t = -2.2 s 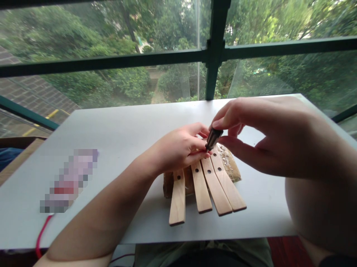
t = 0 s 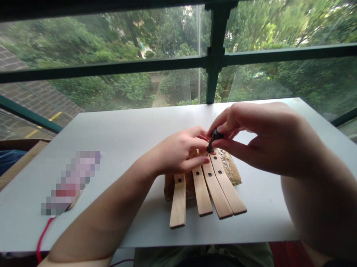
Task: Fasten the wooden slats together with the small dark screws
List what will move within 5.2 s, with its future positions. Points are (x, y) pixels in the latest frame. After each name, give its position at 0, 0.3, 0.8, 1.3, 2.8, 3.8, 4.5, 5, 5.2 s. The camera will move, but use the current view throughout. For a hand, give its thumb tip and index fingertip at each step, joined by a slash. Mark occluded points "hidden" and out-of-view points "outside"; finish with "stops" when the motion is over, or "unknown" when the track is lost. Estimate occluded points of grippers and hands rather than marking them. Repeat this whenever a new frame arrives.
right hand: (219, 144)/(219, 142) (218, 144)/(218, 141) (226, 146)/(209, 146) (218, 142)/(212, 136) (212, 141)/(217, 135) (216, 142)/(220, 143) (222, 142)/(209, 136) (221, 141)/(214, 141) (220, 141)/(211, 135)

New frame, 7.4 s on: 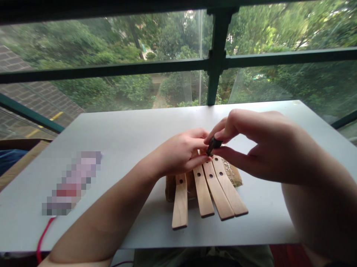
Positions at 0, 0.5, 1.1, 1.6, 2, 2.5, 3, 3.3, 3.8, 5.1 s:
right hand: (220, 151)/(223, 146) (227, 147)/(218, 144) (226, 148)/(219, 148) (224, 149)/(217, 134) (219, 151)/(215, 141) (220, 149)/(216, 143) (223, 148)/(215, 138) (220, 148)/(206, 140) (221, 153)/(204, 144) (218, 153)/(208, 139)

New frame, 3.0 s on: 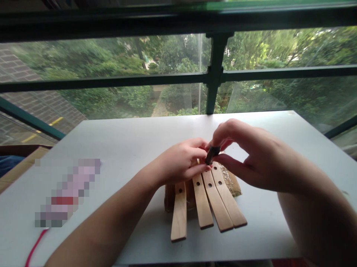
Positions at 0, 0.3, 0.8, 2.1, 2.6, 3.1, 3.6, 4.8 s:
right hand: (221, 159)/(214, 149) (218, 159)/(205, 152) (219, 163)/(204, 155) (217, 163)/(207, 151) (223, 164)/(208, 160) (213, 157)/(218, 158) (205, 155)/(232, 159) (216, 154)/(215, 154)

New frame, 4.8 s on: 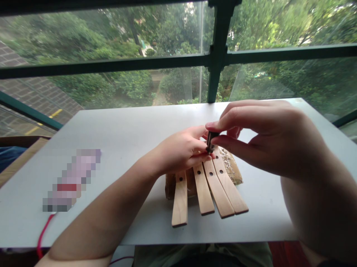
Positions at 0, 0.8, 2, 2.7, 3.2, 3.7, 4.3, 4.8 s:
small black screwdriver: (212, 140) (213, 142) (217, 140) (212, 138) (213, 140) (214, 137) (216, 137) (218, 145)
right hand: (219, 139)/(217, 139) (223, 146)/(216, 139) (225, 144)/(214, 140) (216, 146)/(216, 141) (216, 145)/(205, 140) (209, 145)/(213, 141) (209, 145)/(217, 143) (226, 151)/(210, 150)

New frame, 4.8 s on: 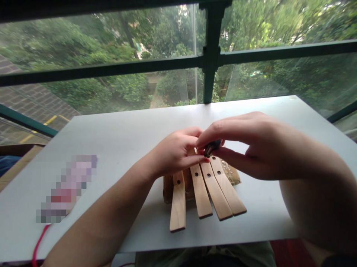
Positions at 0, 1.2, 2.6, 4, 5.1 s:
right hand: (220, 153)/(204, 153) (203, 157)/(214, 154) (212, 148)/(205, 145) (219, 146)/(205, 145) (207, 149)/(215, 143)

